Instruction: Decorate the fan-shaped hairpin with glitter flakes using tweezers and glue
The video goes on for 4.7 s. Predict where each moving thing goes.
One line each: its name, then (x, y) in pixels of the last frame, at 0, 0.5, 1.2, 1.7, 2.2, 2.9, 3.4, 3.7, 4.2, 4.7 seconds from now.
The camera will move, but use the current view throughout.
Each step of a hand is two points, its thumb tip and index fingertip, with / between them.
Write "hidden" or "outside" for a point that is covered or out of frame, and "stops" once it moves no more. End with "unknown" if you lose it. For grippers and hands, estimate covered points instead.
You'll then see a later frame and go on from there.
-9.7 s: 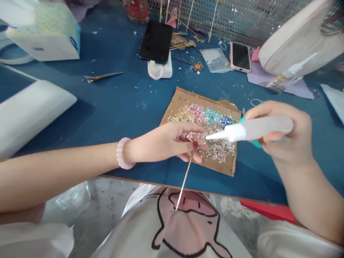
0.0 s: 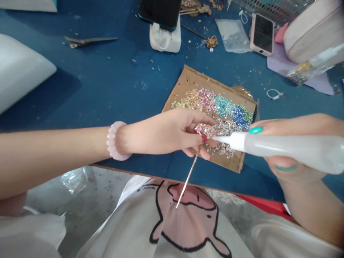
fan-shaped glitter hairpin with gold stick: (196, 158) (196, 158) (198, 149) (198, 110) (194, 106) (196, 117) (195, 119) stops
translucent glue bottle with white nozzle: hidden hidden outside outside (333, 81) (307, 90) (326, 89) stops
small white plastic loop tag: (274, 94) (274, 94) (274, 94) (274, 94) (274, 94) (274, 94) (274, 94) (274, 94) (273, 97) (268, 101)
left hand: (203, 138)/(219, 123) (201, 139)/(219, 125) (206, 126)/(220, 112) (198, 74)/(208, 60) (192, 71)/(204, 58) (201, 83)/(207, 72) (202, 87)/(209, 76) stops

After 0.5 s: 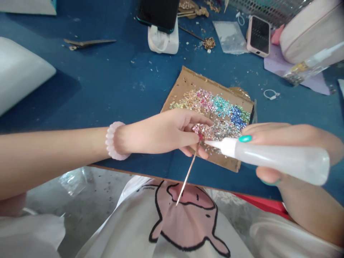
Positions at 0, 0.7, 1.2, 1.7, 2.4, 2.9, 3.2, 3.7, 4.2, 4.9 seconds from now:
fan-shaped glitter hairpin with gold stick: (194, 158) (197, 149) (196, 110) (192, 106) (194, 117) (193, 119) stops
translucent glue bottle with white nozzle: hidden outside outside (329, 81) (304, 90) (322, 89) stops
small white plastic loop tag: (271, 95) (271, 95) (271, 95) (271, 95) (271, 95) (271, 95) (271, 95) (271, 97) (265, 101) (343, 81)
left hand: (199, 139)/(217, 125) (204, 126)/(218, 112) (195, 75)/(205, 61) (189, 72)/(201, 59) (198, 83)/(205, 72) (199, 88)/(206, 77) stops

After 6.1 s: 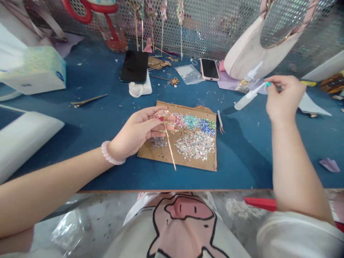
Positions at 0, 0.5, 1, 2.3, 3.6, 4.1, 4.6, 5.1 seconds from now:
fan-shaped glitter hairpin with gold stick: (168, 138) (168, 138) (169, 138) (170, 147) stops
curved metal tweezers: (220, 122) (220, 122) (220, 122) (220, 118) (228, 112) (227, 111) (227, 111) (229, 109)
left hand: (164, 117)/(169, 110) (164, 117)/(169, 110) (165, 117)/(169, 109) (172, 130)/(177, 118) (175, 129)/(180, 119) (174, 130)/(179, 120) (175, 130)/(179, 120) (175, 133)/(181, 122)
right hand: (269, 87)/(264, 80) (269, 86)/(262, 80) (266, 87)/(261, 81) (221, 121)/(224, 124) (226, 114)/(226, 115) (228, 111)/(224, 115) (228, 111)/(226, 111) (228, 113)/(229, 110)

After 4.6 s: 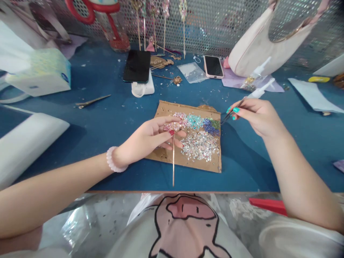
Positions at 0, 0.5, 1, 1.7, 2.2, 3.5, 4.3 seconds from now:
fan-shaped glitter hairpin with gold stick: (174, 149) (174, 150) (175, 153) (175, 153) (175, 153) (175, 173) (174, 132)
curved metal tweezers: (233, 111) (235, 109) (235, 109) (216, 130) (241, 118) (254, 128) hidden
left hand: (178, 131)/(182, 120) (178, 134)/(184, 122) (177, 139)/(186, 126) (178, 140)/(186, 127) (176, 140)/(186, 127) (180, 154)/(193, 140) (180, 114)/(187, 105)
right hand: (234, 110)/(231, 110) (233, 113)/(234, 109) (232, 116)/(230, 113) (210, 137)/(207, 135) (238, 125)/(240, 124) (244, 129)/(238, 128) (207, 131)/(205, 132)

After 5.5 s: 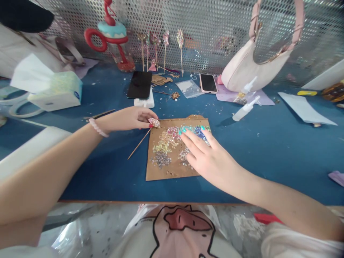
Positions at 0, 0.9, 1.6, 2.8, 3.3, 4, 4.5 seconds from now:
curved metal tweezers: hidden (177, 175) hidden (178, 179) (179, 182) (240, 121) (247, 114)
left hand: (155, 126)/(158, 121) (180, 123)/(188, 96) (206, 172)/(199, 171) (165, 100)/(165, 125) (173, 95)/(171, 119) (192, 111)/(194, 107) (171, 116)/(185, 103)
right hand: (192, 161)/(189, 154) (187, 167)/(186, 163) (187, 161)/(173, 140) (187, 169)/(188, 169) (189, 172)/(188, 171) (233, 124)/(227, 124) (246, 108)/(245, 113)

